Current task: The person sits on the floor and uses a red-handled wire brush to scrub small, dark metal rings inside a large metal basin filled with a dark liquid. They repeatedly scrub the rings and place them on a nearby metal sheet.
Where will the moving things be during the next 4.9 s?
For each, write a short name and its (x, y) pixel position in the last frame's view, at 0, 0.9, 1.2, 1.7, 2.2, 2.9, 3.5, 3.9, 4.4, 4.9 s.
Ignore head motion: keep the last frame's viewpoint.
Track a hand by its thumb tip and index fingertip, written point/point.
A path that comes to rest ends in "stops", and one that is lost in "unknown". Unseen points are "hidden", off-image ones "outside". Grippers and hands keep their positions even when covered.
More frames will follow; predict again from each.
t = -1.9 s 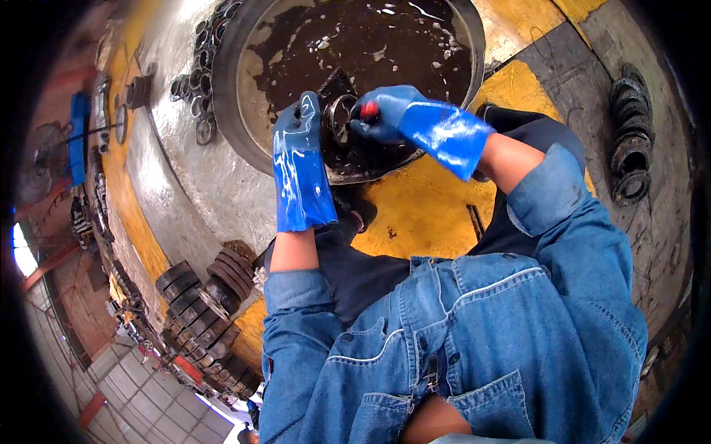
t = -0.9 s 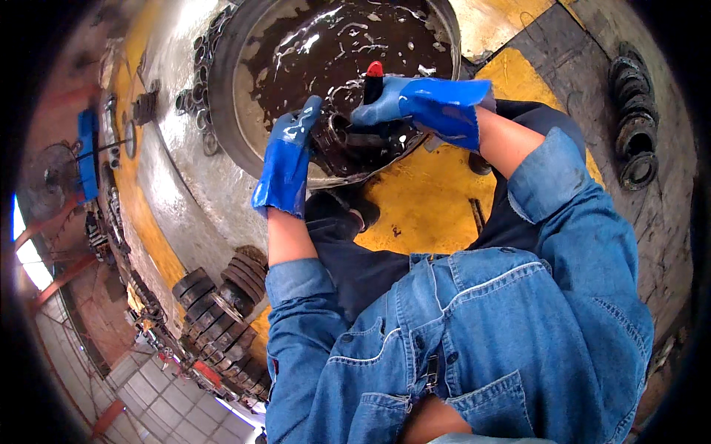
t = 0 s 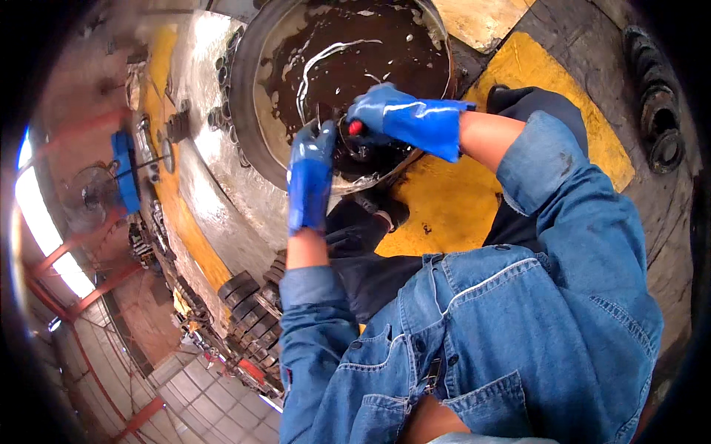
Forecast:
red-tipped wire brush: (357, 130) (361, 114) (360, 137) (357, 128) (362, 92) (364, 87) (359, 60) (355, 104) (362, 97) (341, 97)
dark metal ring with square flange: (347, 140) (341, 149) (346, 146) (342, 135) (345, 138) (327, 136) (357, 147) (352, 152) (347, 141) (344, 155)
left hand: (326, 124)/(325, 124) (323, 142)/(326, 141) (329, 140)/(328, 139) (316, 118)/(327, 121) (318, 121)/(317, 121) (311, 144)/(312, 129) (340, 159)/(349, 137) (335, 150)/(333, 146) (317, 146)/(323, 137) (306, 141)/(325, 130)
right hand: (356, 140)/(358, 130) (359, 137)/(365, 132) (366, 139)/(360, 132) (350, 129)/(343, 120) (354, 117)/(357, 129) (348, 113)/(349, 123) (347, 79)/(359, 82) (357, 123)/(365, 117) (355, 124)/(364, 123) (325, 130)/(330, 131)

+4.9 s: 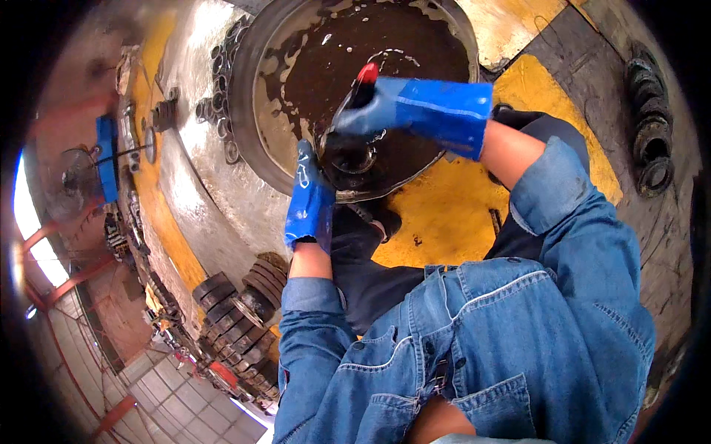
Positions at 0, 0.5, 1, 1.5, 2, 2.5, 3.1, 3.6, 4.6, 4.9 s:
red-tipped wire brush: (360, 95) (367, 82) (357, 153) (377, 107) (380, 167) (360, 121) (367, 151) (381, 101) (369, 149) (379, 114)
dark metal ring with square flange: (349, 158) (347, 150) (337, 147) (350, 148) (349, 152) (355, 148) (357, 148) (359, 138) (355, 155) (351, 152)
left hand: (310, 139)/(330, 129) (305, 145)/(330, 134) (310, 149)/(322, 143) (322, 138)/(332, 142) (323, 132)/(338, 144) (328, 126)/(331, 145) (343, 129)/(337, 136) (347, 127)/(326, 120) (339, 121)/(343, 134) (360, 167)/(338, 144)
right hand: (339, 128)/(341, 130) (358, 99)/(371, 99) (343, 165)/(337, 159) (363, 132)/(365, 134) (360, 153)/(343, 146) (358, 148)/(361, 142) (368, 145)/(364, 136) (367, 136)/(367, 140) (371, 159)/(366, 149) (368, 149)/(369, 155)

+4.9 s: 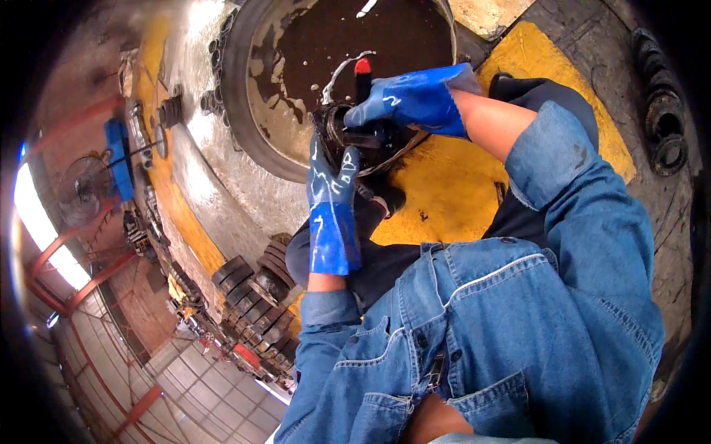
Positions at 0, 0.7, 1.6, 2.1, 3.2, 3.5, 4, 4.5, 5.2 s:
red-tipped wire brush: (363, 91) (361, 106) (359, 101) (372, 58) (358, 98) (361, 117) (360, 81) (352, 92) (365, 70)
left hand: (351, 144)/(329, 123) (338, 123)/(327, 111) (325, 82)/(336, 91) (313, 113)/(324, 112) (320, 127)/(322, 125) (328, 118)/(325, 117) (333, 112)/(328, 108) (313, 122)/(323, 124) (311, 119)/(323, 121)
right hand: (353, 126)/(358, 133) (361, 122)/(362, 112) (356, 124)/(363, 117) (347, 73)/(361, 73) (350, 124)/(359, 121) (362, 113)/(348, 108) (356, 106)/(358, 105) (327, 113)/(331, 109) (335, 88)/(336, 94)

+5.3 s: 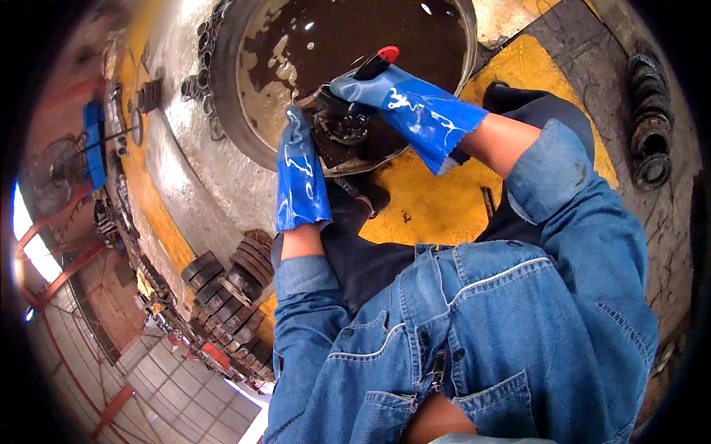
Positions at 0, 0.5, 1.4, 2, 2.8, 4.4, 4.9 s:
red-tipped wire brush: (364, 72) (350, 112) (361, 87) (379, 63) (364, 122) (426, 82) (432, 76)
dark metal ring with square flange: (339, 124) (341, 122) (345, 134) (340, 132) (337, 130) (351, 108) (357, 103)
left hand: (302, 110)/(312, 114) (317, 107)/(321, 111) (335, 84)/(340, 89) (298, 113)/(318, 117) (315, 117)/(319, 116) (361, 125)/(335, 92) (371, 128)/(344, 90)
right hand: (336, 86)/(338, 91) (353, 117)/(350, 109) (348, 120)/(347, 122) (355, 73)/(349, 94) (368, 136)/(374, 131) (414, 81)/(414, 71) (419, 77)/(422, 66)

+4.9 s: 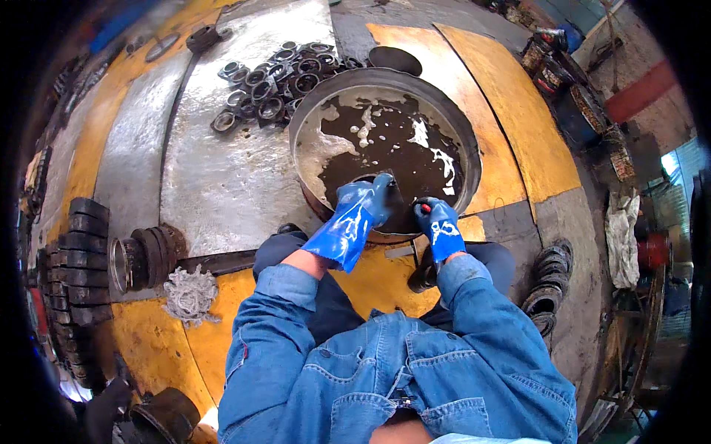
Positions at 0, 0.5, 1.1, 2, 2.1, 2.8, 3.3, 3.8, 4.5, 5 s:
red-tipped wire brush: (423, 210) (424, 211) (422, 211) (424, 211) (423, 211) (423, 210) (422, 211) (409, 211) (406, 207) (469, 162)
dark metal ring with square flange: (389, 193) (389, 196) (389, 198) (391, 199) (391, 199) (391, 201) (391, 203) (337, 63) hidden hidden
left hand: (387, 213)/(386, 180) (388, 214)/(389, 185) (386, 217)/(388, 188) (385, 219)/(389, 188) (385, 221)/(389, 188) (386, 221)/(391, 189) (384, 223)/(390, 191) (355, 81)/(341, 41) (395, 194)/(389, 176) (407, 161)/(394, 154)
right hand: (417, 206)/(421, 201) (417, 207)/(422, 202) (419, 208)/(421, 202) (418, 207)/(422, 202) (418, 207)/(421, 202) (417, 207)/(421, 202) (417, 207)/(422, 201) (410, 207)/(412, 202) (410, 204)/(411, 197) (456, 148)/(451, 153)

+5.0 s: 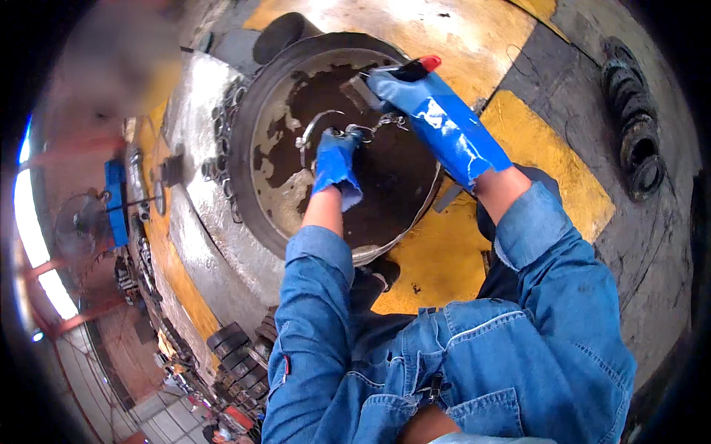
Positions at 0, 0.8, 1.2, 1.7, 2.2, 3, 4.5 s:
red-tipped wire brush: (400, 75) (384, 66) (379, 67) (371, 74) (371, 76) (354, 91) (346, 157)
left hand: (356, 127)/(343, 129) (402, 170)/(400, 168) (344, 176)/(327, 165) (299, 208)/(307, 206) (345, 214)/(343, 203) (352, 219)/(346, 199) (343, 217)/(332, 199)
right hand: (364, 83)/(372, 88) (356, 64)/(362, 77) (348, 67)/(355, 80) (344, 76)/(351, 87) (345, 83)/(353, 94) (335, 111)/(344, 114) (333, 172)/(341, 166)

